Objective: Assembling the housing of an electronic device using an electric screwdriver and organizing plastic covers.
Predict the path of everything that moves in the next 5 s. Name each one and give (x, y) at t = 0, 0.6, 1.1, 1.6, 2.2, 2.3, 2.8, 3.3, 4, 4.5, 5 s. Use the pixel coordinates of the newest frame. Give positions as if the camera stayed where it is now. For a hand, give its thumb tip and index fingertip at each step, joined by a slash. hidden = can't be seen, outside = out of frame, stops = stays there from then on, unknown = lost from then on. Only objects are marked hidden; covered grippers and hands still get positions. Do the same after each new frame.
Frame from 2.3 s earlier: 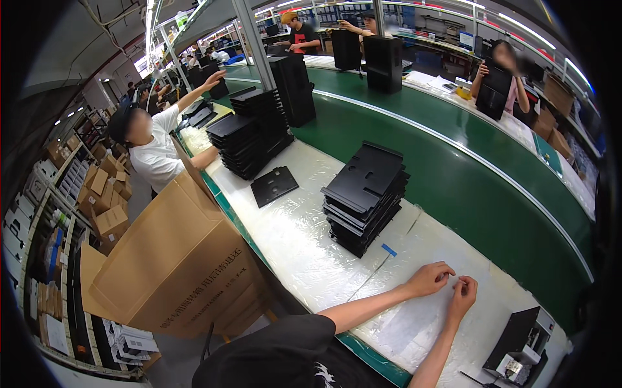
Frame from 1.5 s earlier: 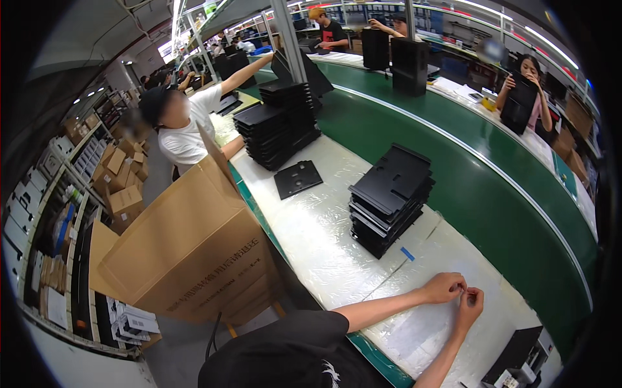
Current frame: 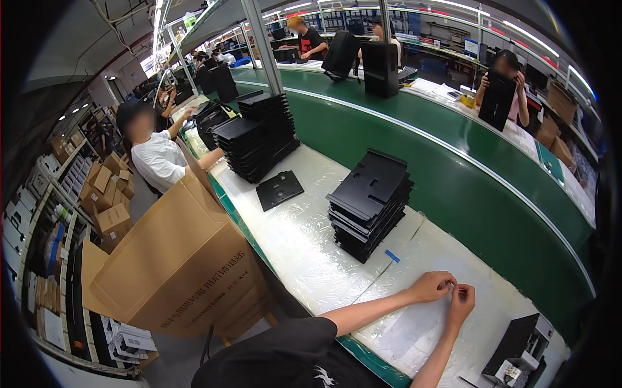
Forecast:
left hand: (449, 287)/(454, 283) (448, 287)/(456, 284) (444, 289)/(453, 286) (456, 285)/(459, 280) (464, 288)/(466, 284) (466, 295)/(467, 287) (462, 296)/(470, 286) (461, 299)/(470, 290) (462, 277)/(465, 286) (461, 278)/(465, 284) (461, 287)/(465, 283)
right hand: (457, 288)/(459, 288) (460, 288)/(461, 288) (457, 289)/(458, 289) (460, 290)/(458, 286) (474, 293)/(466, 287) (475, 294)/(468, 289) (470, 294)/(465, 295) (467, 294)/(465, 295) (472, 294)/(463, 288) (473, 293)/(465, 286) (467, 297)/(469, 292)

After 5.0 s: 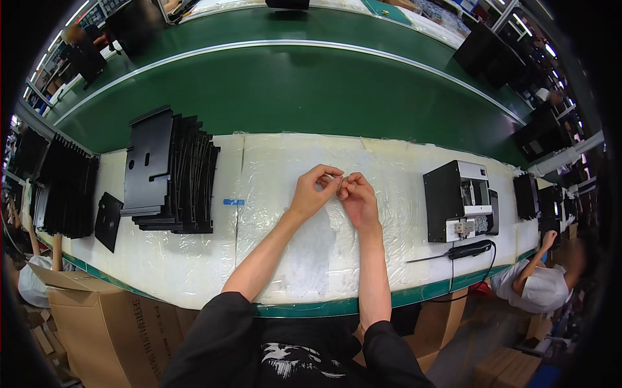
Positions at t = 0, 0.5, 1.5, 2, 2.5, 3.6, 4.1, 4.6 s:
left hand: (337, 180)/(339, 173) (316, 176)/(320, 168) (318, 181)/(316, 162) (320, 178)/(316, 157) (321, 179)/(312, 162) (321, 181)/(314, 160) (324, 179)/(323, 162) (324, 180)/(323, 162)
right hand: (351, 186)/(350, 180) (346, 188)/(350, 183) (325, 192)/(329, 180) (324, 187)/(326, 178) (327, 186)/(326, 178) (330, 183)/(327, 178) stops

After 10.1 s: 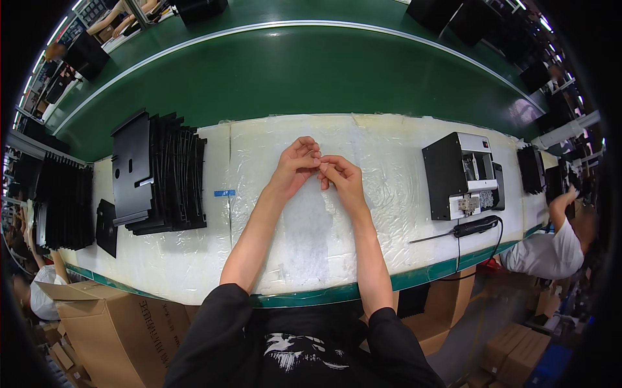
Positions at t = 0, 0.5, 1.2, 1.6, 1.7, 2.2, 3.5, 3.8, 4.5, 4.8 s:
left hand: (316, 164)/(312, 142) (317, 164)/(314, 143) (307, 155)/(311, 140) (307, 153)/(311, 137) (309, 153)/(313, 138) (313, 152)/(318, 138) (355, 180)/(361, 172) (352, 182)/(359, 176) (345, 174)/(348, 158) (344, 171)/(343, 150)
right hand: (323, 166)/(319, 161) (322, 169)/(317, 164) (321, 166)/(317, 161) (349, 186)/(349, 177) (350, 196)/(350, 188) (352, 197)/(352, 192) (379, 202)/(376, 204) (377, 204)/(375, 203) (356, 153)/(351, 157) (351, 145)/(348, 149)

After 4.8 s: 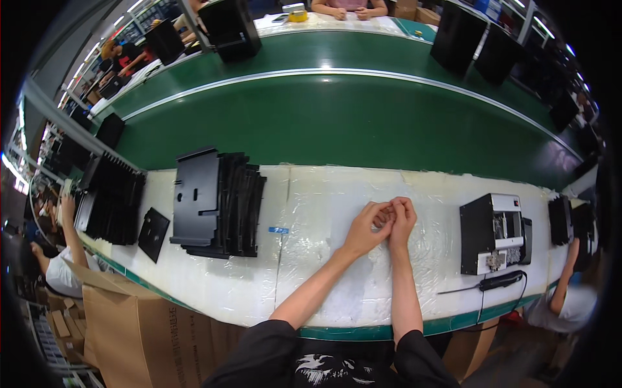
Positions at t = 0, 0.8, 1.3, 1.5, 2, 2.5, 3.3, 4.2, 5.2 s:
left hand: (388, 223)/(390, 204) (379, 209)/(383, 204) (372, 209)/(376, 200) (364, 209)/(367, 195) (350, 204)/(356, 188) (347, 203)/(355, 188) (341, 202)/(349, 186) (350, 206)/(361, 190) (360, 211)/(371, 197)
right hand: (397, 199)/(394, 202) (397, 200)/(392, 202) (406, 201)/(398, 199) (406, 202)/(399, 199) (388, 207)/(388, 199) (400, 205)/(394, 200) (403, 205)/(397, 200) (388, 212)/(394, 198) (398, 215)/(402, 199)

